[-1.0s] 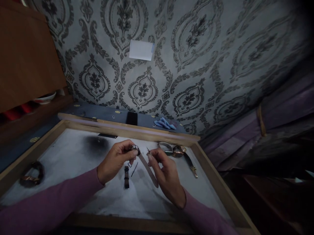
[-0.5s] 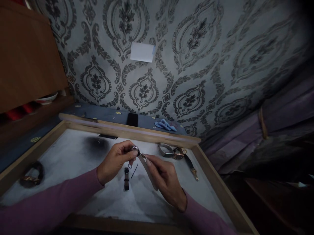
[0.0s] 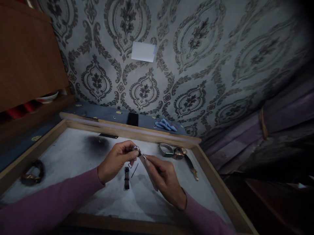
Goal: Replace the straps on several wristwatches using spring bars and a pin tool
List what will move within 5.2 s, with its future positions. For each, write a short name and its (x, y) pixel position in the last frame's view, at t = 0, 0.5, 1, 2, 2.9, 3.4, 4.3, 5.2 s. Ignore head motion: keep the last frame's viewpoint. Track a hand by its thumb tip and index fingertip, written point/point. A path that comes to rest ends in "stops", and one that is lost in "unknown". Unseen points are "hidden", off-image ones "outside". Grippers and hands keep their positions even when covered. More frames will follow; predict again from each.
thin metal pin tool: (144, 157) (144, 158) (144, 157) (145, 157) (145, 158) (146, 157) (146, 159) (165, 151)
right hand: (146, 161)/(137, 160) (146, 161)/(137, 160) (146, 160)/(138, 161) (147, 160)/(138, 159) (147, 160)/(140, 157) (148, 161)/(140, 157) (149, 162)/(141, 155) (165, 144)/(165, 152)

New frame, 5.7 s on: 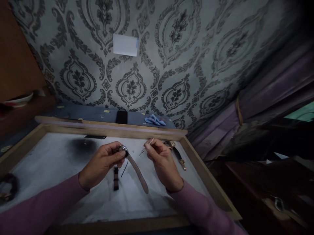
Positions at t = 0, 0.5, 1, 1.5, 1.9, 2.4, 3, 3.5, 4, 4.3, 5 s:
thin metal pin tool: (146, 147) (144, 149) (136, 152) (133, 157) (132, 157) (132, 158) (132, 156) (132, 157) (129, 159) (128, 161) (127, 162)
right hand: (146, 144)/(148, 147) (150, 142)/(146, 151) (138, 153)/(133, 151) (134, 159)/(131, 162) (134, 159)/(129, 161) (133, 159)/(128, 161) (133, 160)/(127, 161) (133, 159)/(126, 159) (133, 163)/(122, 156) (133, 166)/(121, 157) (132, 168)/(123, 159)

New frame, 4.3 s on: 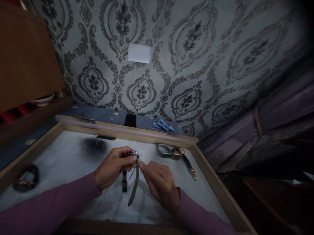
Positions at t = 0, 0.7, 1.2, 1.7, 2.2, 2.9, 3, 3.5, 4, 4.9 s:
left hand: (140, 158)/(137, 161) (141, 159)/(137, 161) (139, 155)/(137, 160) (138, 154)/(138, 156) (139, 153)/(139, 157) (138, 152)/(138, 156) (139, 153)/(138, 155) (139, 159)/(139, 152) (141, 158)/(138, 156) (140, 156)/(138, 158)
right hand: (144, 170)/(134, 160) (143, 171)/(136, 162) (144, 167)/(136, 160) (144, 162)/(136, 159) (144, 166)/(136, 157) (141, 164)/(136, 159) (142, 164)/(136, 159) (143, 166)/(136, 163) (143, 166)/(137, 167) (143, 164)/(137, 163)

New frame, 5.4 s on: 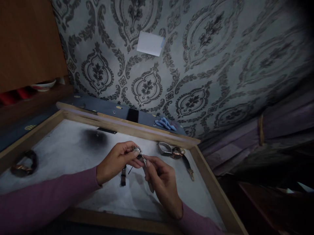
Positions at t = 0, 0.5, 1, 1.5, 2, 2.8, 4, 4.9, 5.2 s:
left hand: (145, 153)/(141, 155) (144, 153)/(141, 155) (145, 153)/(141, 156) (144, 153)/(141, 155) (144, 153)/(139, 155) (142, 153)/(139, 156) (142, 157)/(137, 163) stops
right hand: (145, 160)/(139, 159) (145, 160)/(139, 159) (145, 159)/(140, 160) (145, 159)/(139, 159) (143, 160)/(137, 159) (144, 160)/(137, 158) (144, 162)/(142, 175) stops

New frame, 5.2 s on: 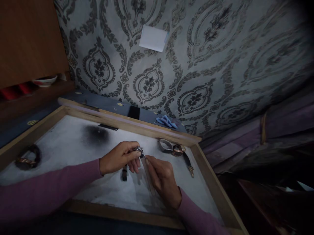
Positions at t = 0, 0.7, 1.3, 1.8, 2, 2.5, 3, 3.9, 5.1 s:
left hand: (147, 153)/(140, 159) (147, 154)/(141, 160) (146, 154)/(140, 159) (147, 153)/(141, 159) (145, 154)/(139, 159) (139, 152)/(136, 157) (137, 153)/(137, 156) (141, 148)/(134, 160) (142, 148)/(134, 161)
right hand: (146, 161)/(143, 170) (147, 160)/(142, 169) (146, 159)/(140, 167) (146, 159)/(141, 167) (147, 157)/(145, 169) (142, 155)/(139, 166) (141, 154)/(139, 165) (146, 156)/(145, 168) (145, 155)/(147, 168)

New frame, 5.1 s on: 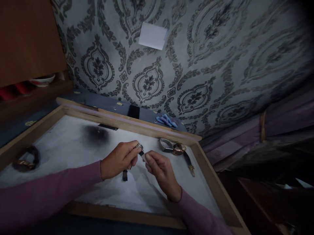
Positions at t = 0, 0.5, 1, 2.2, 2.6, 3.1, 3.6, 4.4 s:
silver wristwatch with leather strap: (140, 148) (141, 149) (138, 150) (139, 152) (138, 154) stops
left hand: (143, 148)/(135, 161) (145, 150)/(138, 158) (145, 155)/(138, 159) (142, 155)/(133, 161) (143, 157)/(131, 162) (146, 159)/(134, 163) stops
right hand: (146, 155)/(148, 169) (150, 158)/(146, 166) (147, 158)/(146, 168) (147, 159)/(145, 167) (146, 159)/(149, 172) (145, 160)/(149, 172) (147, 162)/(148, 174) (145, 159)/(145, 171)

